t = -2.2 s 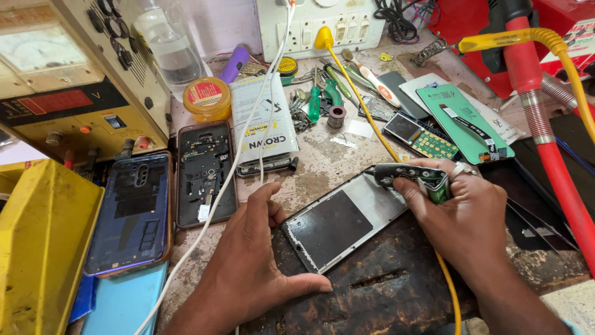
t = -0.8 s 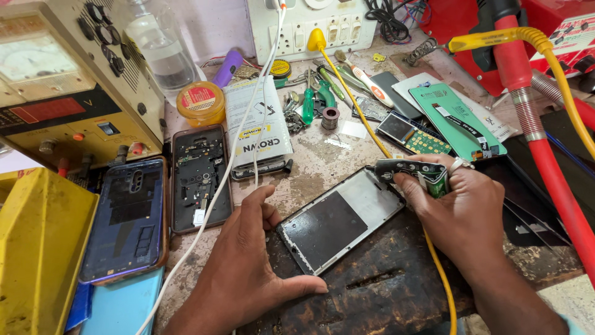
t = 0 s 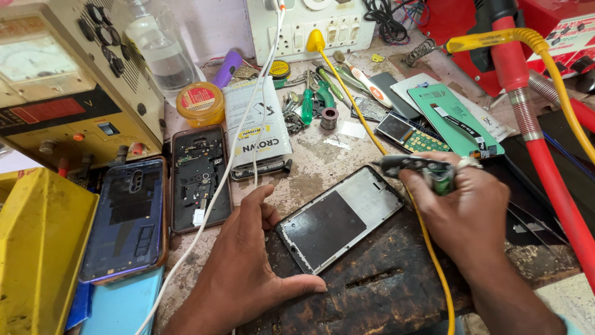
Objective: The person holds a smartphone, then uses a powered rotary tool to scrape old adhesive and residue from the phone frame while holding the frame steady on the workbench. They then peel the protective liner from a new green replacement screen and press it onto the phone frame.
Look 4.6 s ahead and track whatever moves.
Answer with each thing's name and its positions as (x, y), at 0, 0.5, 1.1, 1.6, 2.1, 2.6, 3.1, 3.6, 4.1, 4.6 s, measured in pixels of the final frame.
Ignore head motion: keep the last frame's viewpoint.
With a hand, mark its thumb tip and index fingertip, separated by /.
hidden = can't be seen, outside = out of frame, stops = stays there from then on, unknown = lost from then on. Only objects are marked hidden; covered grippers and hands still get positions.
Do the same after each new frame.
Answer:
smartphone frame with black and silver plate: (340, 220) (346, 198) stops
black and green adhesive tube: (418, 170) (394, 211) (357, 183) (352, 183) (353, 185) (351, 186) (353, 187) stops
left hand: (322, 290)/(268, 182) (321, 255)/(269, 167) stops
right hand: (409, 175)/(418, 160) (382, 220)/(383, 202) (351, 195)/(350, 179) (343, 195)/(343, 178) (344, 198)/(343, 180) (344, 198)/(343, 183) (345, 200)/(344, 183) stops

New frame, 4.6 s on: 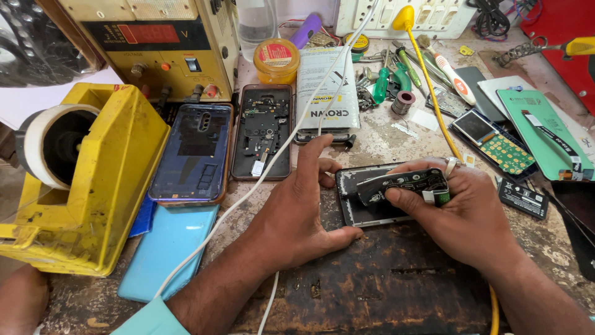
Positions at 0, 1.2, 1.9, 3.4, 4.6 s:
black and green adhesive tube: (403, 186) (404, 192) (404, 195) (403, 199) (417, 195)
left hand: (356, 238)/(327, 137) (352, 235)/(328, 136) (352, 233)/(328, 136) (349, 231)/(328, 137) (340, 229)/(336, 136)
right hand: (394, 196)/(394, 180) (395, 204)/(394, 187) (395, 205)/(394, 189) (391, 210)/(393, 196) (412, 206)/(412, 189)

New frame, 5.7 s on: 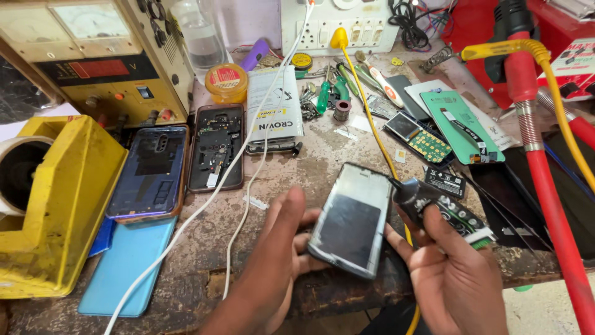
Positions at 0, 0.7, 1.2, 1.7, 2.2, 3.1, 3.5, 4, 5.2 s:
smartphone frame with black and silver plate: (351, 220) (354, 220) (342, 212) (374, 226) (348, 202) (350, 207) stops
black and green adhesive tube: (442, 211) (446, 194) (466, 196) (467, 148) (399, 192) (368, 196) stops
left hand: (295, 193)/(304, 194) (271, 188)/(355, 177) (260, 215)/(319, 169) (244, 221)/(344, 184) (278, 183)/(336, 164) (281, 191)/(338, 168) stops
right hand: (438, 215)/(440, 189) (457, 200)/(438, 185) (479, 194)/(454, 175) (470, 145)/(455, 139) (384, 195)/(393, 175) (355, 201)/(358, 184) (357, 200)/(360, 185) stops

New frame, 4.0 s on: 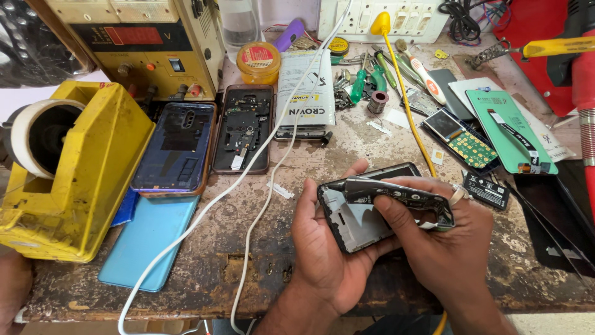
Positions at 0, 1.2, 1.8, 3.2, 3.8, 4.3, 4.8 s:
black and green adhesive tube: (398, 198) (399, 198) (397, 197) (414, 194) (420, 192) (424, 190) (428, 188)
right hand: (385, 201)/(390, 183) (387, 201)/(393, 185) (385, 202)/(390, 186) (402, 197)/(410, 182) (408, 193)/(418, 180) (412, 190)/(423, 178) (417, 188)/(427, 178)

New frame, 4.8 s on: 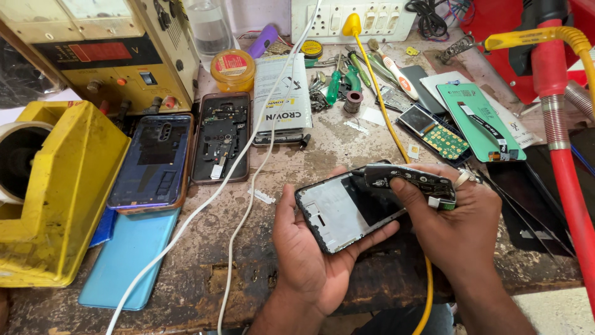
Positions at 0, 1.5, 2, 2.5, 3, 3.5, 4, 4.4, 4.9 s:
black and green adhesive tube: (409, 181) (421, 173) (427, 170) (425, 172) (428, 170) (432, 170) (434, 169) stops
right hand: (399, 182)/(408, 171) (412, 175)/(418, 165) (417, 172)/(422, 163) (415, 173)/(419, 166) (419, 173)/(424, 165) (421, 172)/(427, 167) (425, 171)/(428, 169) stops

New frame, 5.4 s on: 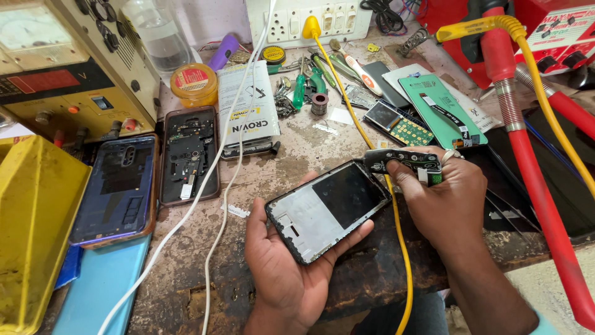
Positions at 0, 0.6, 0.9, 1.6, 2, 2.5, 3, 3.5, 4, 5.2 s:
smartphone frame with black and silver plate: (328, 211) (329, 210) (325, 208) (326, 208) (326, 209) (325, 209) (332, 205) (312, 203) stops
black and green adhesive tube: (403, 163) (396, 168) (375, 180) (357, 192) (350, 196) (366, 188) (411, 166) (453, 180) (448, 167) (237, 116)
left hand: (256, 200)/(317, 174) (256, 200)/(315, 175) (261, 200)/(318, 173) (263, 199)/(320, 172) (262, 199)/(319, 172) (261, 200)/(318, 173) (251, 196)/(300, 178) (239, 172)/(237, 161) (213, 168)/(241, 155) (230, 77)/(246, 84)
right hand: (395, 165)/(399, 160) (383, 170)/(387, 162) (363, 188)/(368, 170) (346, 197)/(348, 181) (341, 200)/(343, 184) (353, 191)/(357, 176) (397, 171)/(404, 161) (478, 182)/(465, 158) (458, 173)/(465, 150) (307, 148)/(300, 149)

